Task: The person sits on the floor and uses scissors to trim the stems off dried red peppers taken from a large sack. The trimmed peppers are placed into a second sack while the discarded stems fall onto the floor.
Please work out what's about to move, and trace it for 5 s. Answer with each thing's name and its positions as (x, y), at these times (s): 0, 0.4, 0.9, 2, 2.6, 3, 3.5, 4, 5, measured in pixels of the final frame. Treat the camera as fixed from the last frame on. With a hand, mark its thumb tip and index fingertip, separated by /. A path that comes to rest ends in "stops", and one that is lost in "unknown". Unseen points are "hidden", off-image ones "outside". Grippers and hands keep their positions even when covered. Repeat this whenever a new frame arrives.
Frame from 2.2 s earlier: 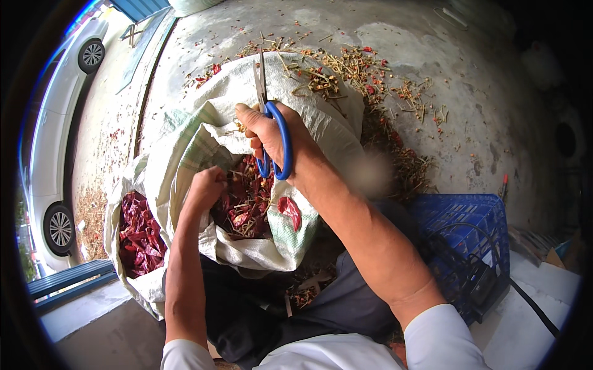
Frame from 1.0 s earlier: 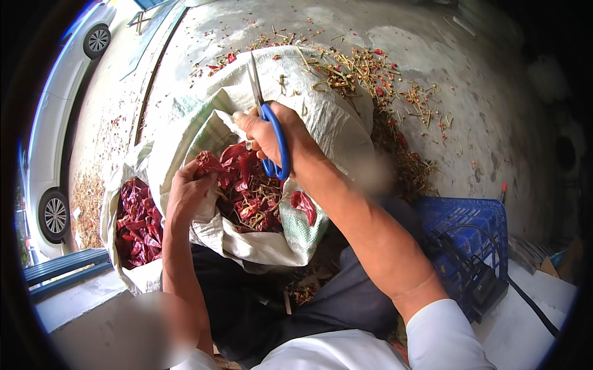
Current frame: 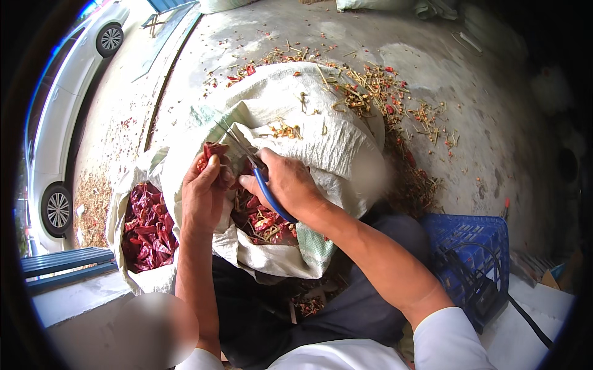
blue-handled scissors: (257, 170) (255, 180) (268, 160) (314, 123) (271, 161) (259, 177) (253, 179) (256, 180) (327, 113)
handful of dried red peppers: (214, 159) (210, 159) (209, 162) (239, 173) (199, 160) (205, 168) (205, 170) (206, 166) (220, 171)
left hand: (215, 157)/(225, 147) (203, 154)/(213, 155) (209, 157)/(215, 154) (245, 182)/(238, 175) (217, 161)/(210, 142) (206, 154)/(216, 144) (209, 158)/(220, 156) (210, 150)/(215, 151) (240, 170)/(243, 163)
right hand: (246, 182)/(267, 172) (248, 186)/(264, 173) (249, 159)/(260, 164) (290, 108)/(290, 130) (248, 169)/(269, 161) (235, 189)/(264, 178) (233, 195)/(258, 175) (233, 192)/(257, 180) (329, 90)/(302, 107)

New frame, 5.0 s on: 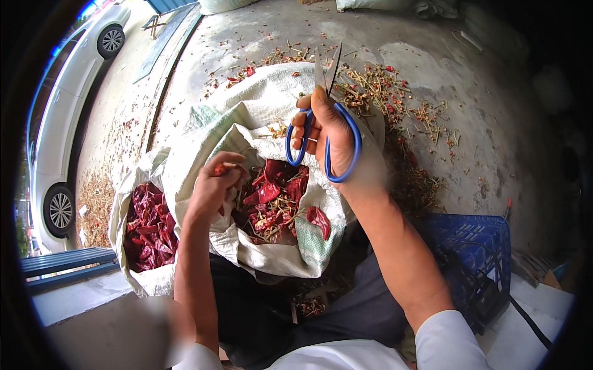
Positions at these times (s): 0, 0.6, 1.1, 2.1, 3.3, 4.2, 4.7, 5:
blue-handled scissors: (324, 113) (317, 113) (300, 125) (319, 107) (271, 180) (258, 177) (260, 177) (353, 99)
handful of dried red peppers: (221, 171) (257, 185) (168, 199) hidden hidden hidden hidden hidden
handful of dried red peppers: hidden hidden hidden hidden (199, 153) (216, 154) (210, 152) (218, 167)
left hand: (241, 170)/(243, 163) (262, 192)/(258, 187) (173, 177)/(174, 182) (262, 178)/(254, 171) (191, 160)/(198, 155) (222, 156)/(225, 162) (208, 148)/(219, 149) (221, 161)/(228, 156)
right hand: (325, 90)/(300, 107) (300, 99)/(292, 116) (274, 111)/(283, 135) (297, 86)/(294, 111) (257, 193)/(279, 174) (241, 186)/(264, 179) (238, 181)/(251, 195) (380, 67)/(340, 77)

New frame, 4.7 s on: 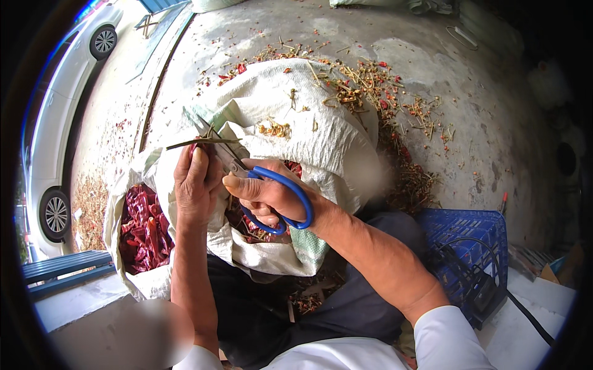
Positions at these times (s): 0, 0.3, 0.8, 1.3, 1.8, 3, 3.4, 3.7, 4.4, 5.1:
blue-handled scissors: (250, 176) (344, 94) (325, 105) (312, 113) (289, 129) (248, 180) (250, 179) (248, 179) (272, 152) (250, 164)
handful of dried red peppers: (200, 152) (209, 166) (242, 180) (236, 176) (209, 167) (198, 165) (209, 171) (212, 168) (212, 172) (207, 167)
left hand: (198, 147)/(209, 148) (211, 160)/(218, 155) (243, 183)/(244, 173) (237, 184)/(236, 180) (217, 165)/(212, 155) (189, 153)/(194, 146) (205, 154)/(210, 146) (209, 154)/(213, 145) (203, 155)/(208, 152) (198, 154)/(203, 151)
right hand: (228, 180)/(242, 194) (372, 61)/(331, 72) (329, 70)/(304, 92) (295, 89)/(288, 114) (259, 122)/(270, 142) (238, 189)/(261, 167) (239, 183)/(261, 166) (237, 186)/(257, 168) (242, 154)/(269, 153) (221, 180)/(256, 161)

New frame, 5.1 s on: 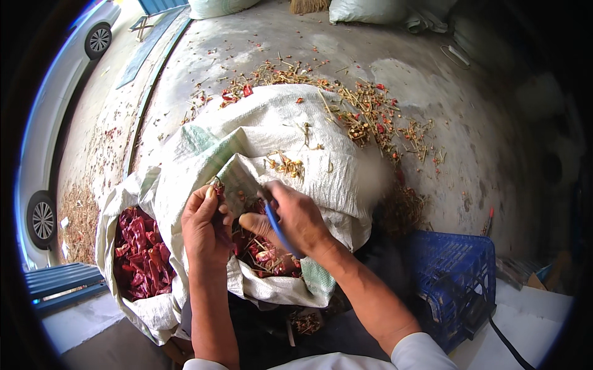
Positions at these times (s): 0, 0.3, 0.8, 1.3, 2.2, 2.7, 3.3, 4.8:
blue-handled scissors: (268, 205) (262, 217) (266, 222) (264, 221) (278, 217) (270, 219) (268, 220) (284, 216)
handful of dried red peppers: (219, 203) (223, 207) (227, 203) (226, 199) (221, 213) (226, 215) (226, 212) (219, 204)
left hand: (209, 189)/(213, 186) (214, 189)/(216, 189) (219, 189)/(220, 190) (219, 190)/(221, 192) (213, 198)/(215, 190) (222, 198)/(224, 189) (223, 196)/(223, 191) (231, 197)/(231, 186)
right hand: (241, 224)/(270, 199) (245, 235)/(272, 208) (248, 236)/(273, 215) (246, 239)/(269, 224) (258, 231)/(286, 207) (255, 237)/(279, 214) (259, 233)/(279, 215) (266, 227)/(292, 206)

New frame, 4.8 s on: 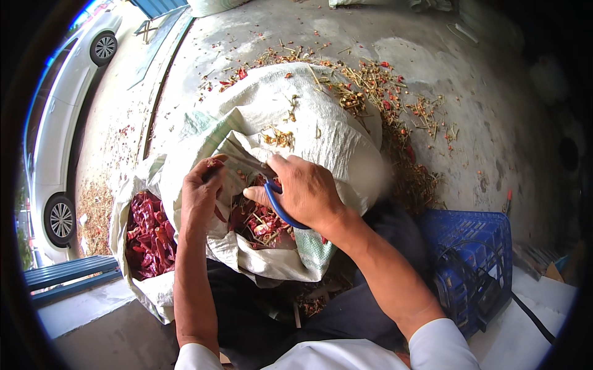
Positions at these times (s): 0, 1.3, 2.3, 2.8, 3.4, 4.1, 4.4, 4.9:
blue-handled scissors: (269, 183) (265, 182) (268, 165) (292, 156) (283, 161) (268, 169) (271, 170) (269, 179)
handful of dried red peppers: (214, 178) (223, 173) (236, 160) (251, 175) (239, 159) (232, 173) (232, 175) (232, 180)
left hand: (224, 170)/(225, 161) (223, 168)/(230, 168) (230, 152)/(239, 153) (257, 172)/(263, 161) (239, 161)/(244, 153) (229, 162)/(236, 153) (232, 163)/(236, 159) (233, 166)/(240, 165)
right hand: (250, 193)/(279, 174) (255, 196)/(277, 179) (244, 183)/(256, 173) (268, 168)/(274, 159) (271, 171)/(281, 157) (281, 173)/(280, 166) (283, 171)/(283, 167) (279, 183)/(283, 175)

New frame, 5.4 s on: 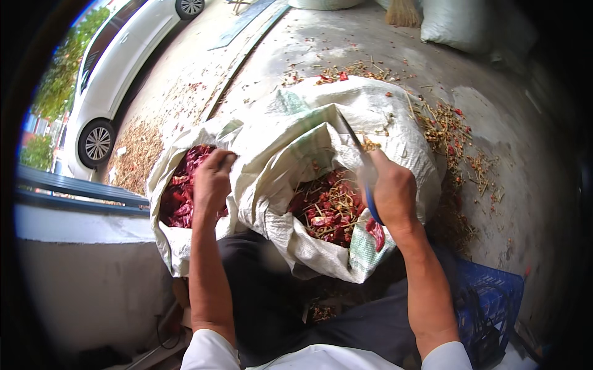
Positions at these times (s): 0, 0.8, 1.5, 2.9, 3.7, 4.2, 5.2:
blue-handled scissors: (366, 166) (366, 161) (360, 163) (356, 180) (371, 160) (368, 164) (346, 180)
handful of dried red peppers: hidden hidden (321, 197) (311, 165) (308, 177) (303, 171) (310, 172)
left hand: (235, 159)/(235, 157) (318, 238)/(327, 227) (315, 204)/(314, 181) (311, 164)/(297, 127) (309, 178)/(309, 169) (308, 162)/(311, 155) (318, 147)/(319, 148)
right hand: (365, 171)/(372, 167) (360, 164)/(370, 162) (361, 166)/(369, 165) (351, 184)/(364, 181) (358, 169)/(372, 166) (359, 169)/(373, 169) (351, 179)/(359, 179)

